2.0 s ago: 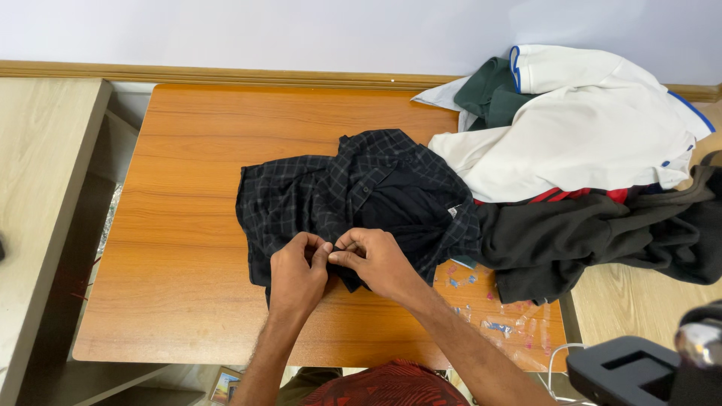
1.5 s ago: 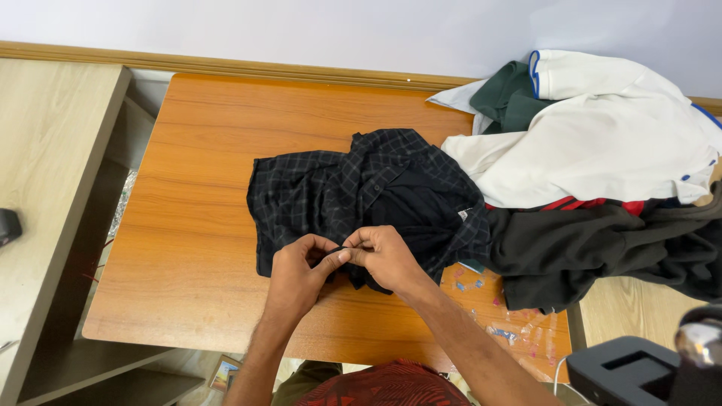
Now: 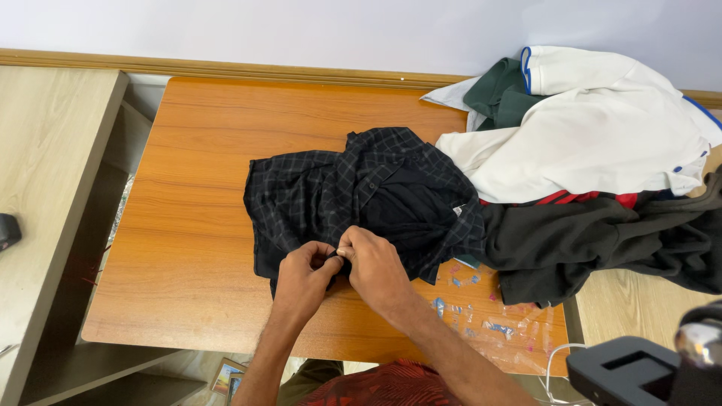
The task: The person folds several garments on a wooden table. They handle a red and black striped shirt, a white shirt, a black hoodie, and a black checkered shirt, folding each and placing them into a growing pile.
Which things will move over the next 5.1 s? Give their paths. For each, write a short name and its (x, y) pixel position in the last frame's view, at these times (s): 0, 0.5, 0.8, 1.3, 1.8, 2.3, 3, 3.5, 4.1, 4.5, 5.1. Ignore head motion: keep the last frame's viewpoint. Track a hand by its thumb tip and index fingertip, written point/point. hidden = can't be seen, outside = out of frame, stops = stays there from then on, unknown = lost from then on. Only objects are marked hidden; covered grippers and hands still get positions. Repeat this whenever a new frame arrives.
left hand: (338, 258)/(338, 261) (342, 264)/(337, 256) (329, 267)/(327, 266) (315, 268)/(311, 266) (308, 268)/(304, 264) (340, 256)/(337, 253) (342, 257)/(337, 249) (336, 253)/(335, 245) (317, 232)/(325, 235) (347, 244)/(344, 241) (342, 241)/(339, 238)
right hand: (340, 246)/(345, 253) (345, 251)/(344, 258) (335, 257)/(337, 258) (356, 263)/(360, 255) (360, 260)/(361, 251) (337, 255)/(347, 258) (350, 259)/(354, 258) (371, 253)/(368, 249) (369, 244)/(364, 241) (364, 242)/(362, 242) (355, 265)/(355, 246)

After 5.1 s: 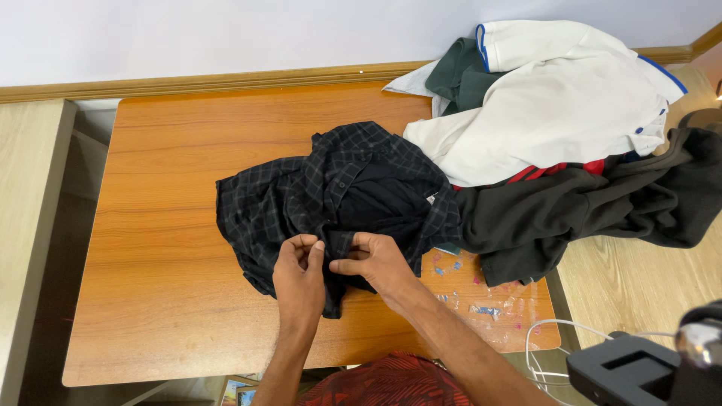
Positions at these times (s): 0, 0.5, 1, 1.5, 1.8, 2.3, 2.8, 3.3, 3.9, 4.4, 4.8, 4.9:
left hand: (318, 243)/(315, 240) (340, 249)/(323, 232) (329, 248)/(326, 244) (305, 218)/(296, 215) (305, 209)/(309, 209) (294, 218)/(289, 210) (322, 230)/(327, 225) (343, 256)/(330, 231) (345, 262)/(341, 239) (332, 272)/(327, 249) (347, 256)/(336, 255) (347, 257)/(333, 253)
right hand: (335, 265)/(332, 246) (346, 247)/(347, 246) (348, 236)/(344, 240) (341, 220)/(339, 211) (331, 223)/(334, 212) (349, 215)/(352, 217) (343, 226)/(341, 235) (347, 232)/(344, 237) (359, 225)/(360, 232) (365, 243)/(366, 250) (358, 245)/(362, 248) (356, 249)/(357, 249)

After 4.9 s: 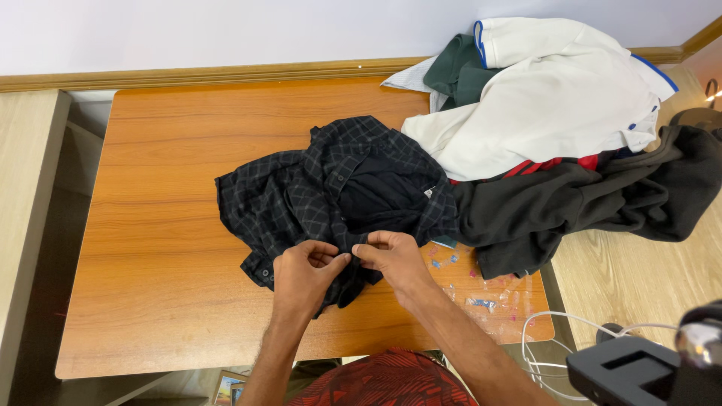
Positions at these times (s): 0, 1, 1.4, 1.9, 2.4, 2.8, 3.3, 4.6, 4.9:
left hand: (347, 256)/(333, 252) (319, 247)/(315, 237) (343, 255)/(333, 242) (336, 251)/(332, 265) (324, 238)/(324, 248) (334, 236)/(331, 256) (338, 241)/(331, 246) (336, 250)/(333, 249) (339, 240)/(329, 224)
right hand: (357, 248)/(357, 248) (354, 246)/(353, 249) (342, 261)/(345, 263) (346, 259)/(345, 259) (349, 244)/(350, 246) (338, 248)/(341, 249) (345, 246)/(348, 244) (346, 248)/(349, 250) (350, 239)/(352, 244)

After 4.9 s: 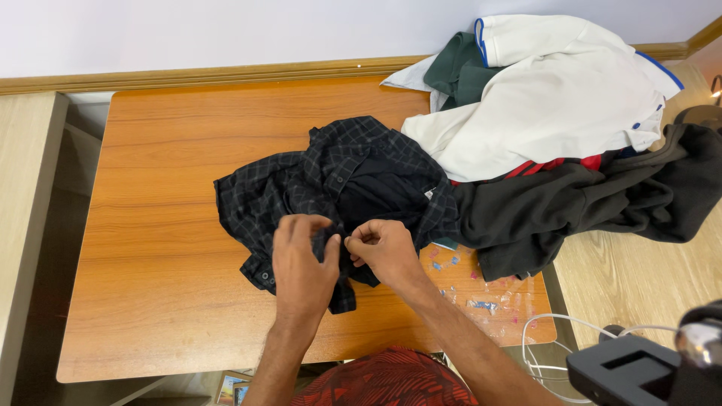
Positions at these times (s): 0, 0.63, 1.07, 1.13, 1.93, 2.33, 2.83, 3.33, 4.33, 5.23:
left hand: (336, 241)/(325, 226) (343, 248)/(338, 240) (338, 249)/(337, 248) (337, 248)/(336, 249) (337, 255)/(337, 258) (330, 257)/(339, 254) (328, 241)/(337, 248) (327, 244)/(325, 245) (333, 247)/(332, 251) (330, 245)/(342, 255)
right hand: (347, 240)/(350, 245) (348, 244)/(346, 243) (345, 243)/(344, 240) (345, 244)/(344, 242) (343, 261)/(340, 250) (340, 258)/(338, 254) (345, 247)/(342, 243) (343, 258)/(340, 249) (344, 263)/(345, 255) (341, 263)/(342, 255)

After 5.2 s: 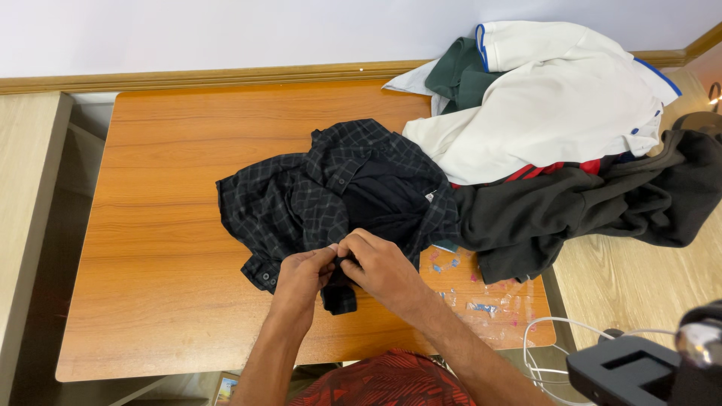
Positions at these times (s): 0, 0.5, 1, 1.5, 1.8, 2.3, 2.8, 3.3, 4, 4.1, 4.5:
left hand: (332, 244)/(343, 255) (334, 245)/(337, 245) (336, 250)/(342, 248) (332, 246)/(328, 234) (335, 249)/(334, 238) (331, 248)/(332, 239) (332, 251)/(335, 244) (336, 251)/(337, 245) (344, 247)/(339, 248) (348, 248)/(342, 247) (349, 249)/(345, 250)
right hand: (343, 263)/(344, 255) (347, 256)/(339, 248) (347, 257)/(342, 250) (348, 257)/(340, 251) (347, 255)/(343, 248) (343, 254)/(340, 248) (341, 255)/(339, 251) (349, 253)/(347, 246) stops

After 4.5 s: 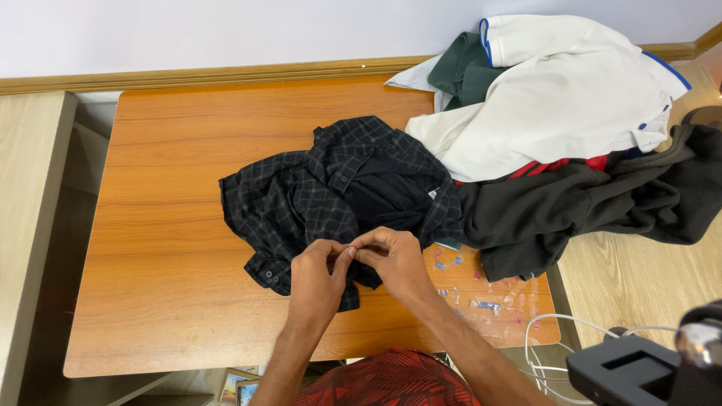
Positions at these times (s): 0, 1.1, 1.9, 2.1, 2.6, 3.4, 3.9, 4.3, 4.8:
left hand: (352, 248)/(348, 250) (341, 241)/(341, 244) (347, 241)/(346, 243) (356, 252)/(350, 247) (336, 257)/(328, 246) (323, 297)/(310, 293) (330, 276)/(329, 274) (333, 276)/(335, 265) (343, 280)/(339, 282)
right hand: (355, 251)/(351, 246) (350, 249)/(354, 242) (352, 249)/(356, 244) (355, 248)/(361, 242) (343, 261)/(346, 253) (353, 279)/(351, 274) (346, 291)/(349, 290) (331, 306)/(331, 304) (327, 305)/(326, 305)

